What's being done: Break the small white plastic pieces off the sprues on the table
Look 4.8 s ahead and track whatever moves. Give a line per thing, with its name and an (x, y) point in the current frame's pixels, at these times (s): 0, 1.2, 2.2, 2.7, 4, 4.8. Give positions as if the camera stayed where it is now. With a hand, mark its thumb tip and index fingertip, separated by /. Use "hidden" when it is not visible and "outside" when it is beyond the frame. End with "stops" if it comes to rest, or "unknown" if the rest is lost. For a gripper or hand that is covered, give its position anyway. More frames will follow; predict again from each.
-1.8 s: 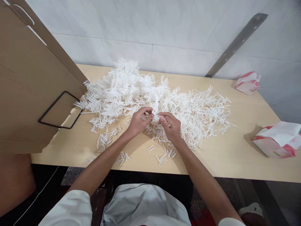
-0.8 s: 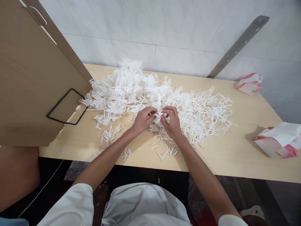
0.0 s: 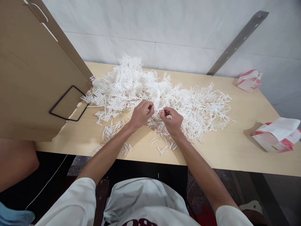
left hand: (153, 107)/(153, 108) (157, 110)/(157, 110) (154, 110)/(155, 112) (158, 112)/(156, 115) (159, 114)/(157, 116) (159, 112)/(158, 114)
right hand: (163, 111)/(161, 110) (159, 111)/(157, 108) (155, 114)/(155, 112) (157, 114)/(156, 116) (160, 116)/(159, 117) (158, 114)/(161, 118)

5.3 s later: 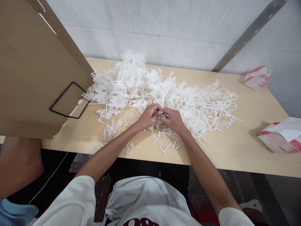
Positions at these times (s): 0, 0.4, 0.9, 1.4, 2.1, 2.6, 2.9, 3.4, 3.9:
white plastic sprue with small pieces: (160, 113) (161, 114) (155, 107) (157, 108) (163, 111) (160, 109) (161, 111) (158, 111) (160, 106)
left hand: (161, 111)/(160, 114) (162, 115)/(161, 116) (160, 105)/(158, 107) (159, 109)/(157, 108) (167, 114)/(163, 115) (163, 110)/(159, 112) (162, 112)/(159, 114) (159, 111)/(157, 113) (161, 107)/(158, 108)
right hand: (161, 115)/(162, 117) (163, 115)/(166, 120) (179, 102)/(178, 97) (165, 111)/(162, 100) (165, 107)/(166, 107) (164, 108)/(163, 104) (164, 111)/(162, 110) (162, 112)/(162, 116) (167, 106)/(164, 104)

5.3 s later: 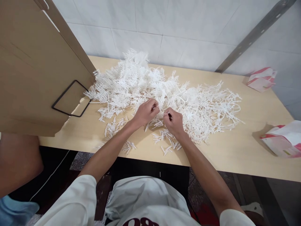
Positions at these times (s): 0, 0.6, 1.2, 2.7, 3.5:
left hand: (156, 107)/(156, 108) (164, 110)/(163, 112) (154, 107)/(154, 109) (162, 106)/(157, 109) (161, 110)/(161, 110)
right hand: (165, 114)/(165, 117) (164, 109)/(163, 111) (167, 111)/(167, 116) (164, 109)/(161, 109) (163, 112)/(162, 110)

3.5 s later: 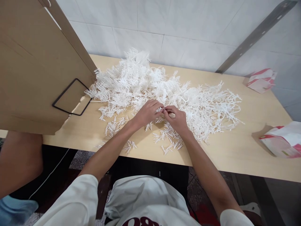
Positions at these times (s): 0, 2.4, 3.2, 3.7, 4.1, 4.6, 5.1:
white plastic sprue with small pieces: (160, 110) (156, 102) (160, 111) (159, 107) (161, 111) hidden hidden
left hand: (163, 110)/(163, 109) (160, 101)/(158, 104) (160, 109)/(159, 113) (161, 105)/(158, 108) (159, 109)/(159, 114) (158, 98)/(156, 102) (155, 97)/(150, 90)
right hand: (164, 112)/(163, 110) (192, 126)/(182, 125) (163, 113)/(164, 115) (161, 109)/(159, 107) (165, 113)/(164, 117) (164, 109)/(160, 107) (164, 111)/(161, 107)

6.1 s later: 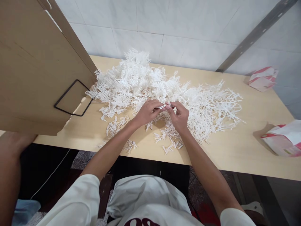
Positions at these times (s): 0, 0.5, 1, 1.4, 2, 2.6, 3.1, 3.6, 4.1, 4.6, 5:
white plastic sprue with small pieces: (163, 107) (160, 108) (160, 109) (154, 103) (160, 110) (160, 110) (157, 105) (159, 105) (159, 105) (160, 105) (161, 109)
left hand: (165, 108)/(163, 109) (160, 109)/(160, 108) (159, 109)/(158, 108) (155, 103)/(155, 102) (159, 111)/(160, 109) (160, 110)/(161, 109) (158, 105)/(158, 104) (164, 104)/(162, 102) (165, 109)/(159, 101) (162, 106)/(161, 106) (161, 108)/(161, 109)
right hand: (167, 107)/(166, 104) (164, 109)/(162, 106) (164, 109)/(162, 110) (169, 107)/(166, 105) (163, 108)/(162, 110) (163, 108)/(162, 109) (166, 106)/(164, 105) (164, 107)/(162, 106) (163, 108)/(162, 106) (163, 107)/(162, 105) (164, 110)/(164, 109)

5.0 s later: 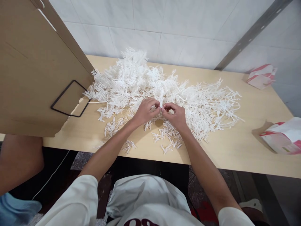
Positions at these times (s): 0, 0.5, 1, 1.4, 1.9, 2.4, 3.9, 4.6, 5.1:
white plastic sprue with small pieces: (159, 109) (161, 109) (159, 106) (160, 111) (163, 111) (160, 109) (162, 104) (155, 103) (159, 109)
left hand: (160, 108)/(159, 108) (162, 110)/(161, 111) (161, 106)/(160, 107) (161, 110)/(160, 110) (158, 112)/(159, 114) (158, 107)/(157, 109) (163, 106)/(162, 105) (159, 104)/(158, 106) (158, 108)/(158, 109)
right hand: (163, 109)/(162, 108) (164, 112)/(165, 112) (167, 106)/(165, 104) (164, 111)/(163, 110) (164, 114)/(167, 113) (160, 107)/(160, 109) (166, 105)/(163, 101) (170, 103)/(168, 108) (162, 107)/(164, 114)

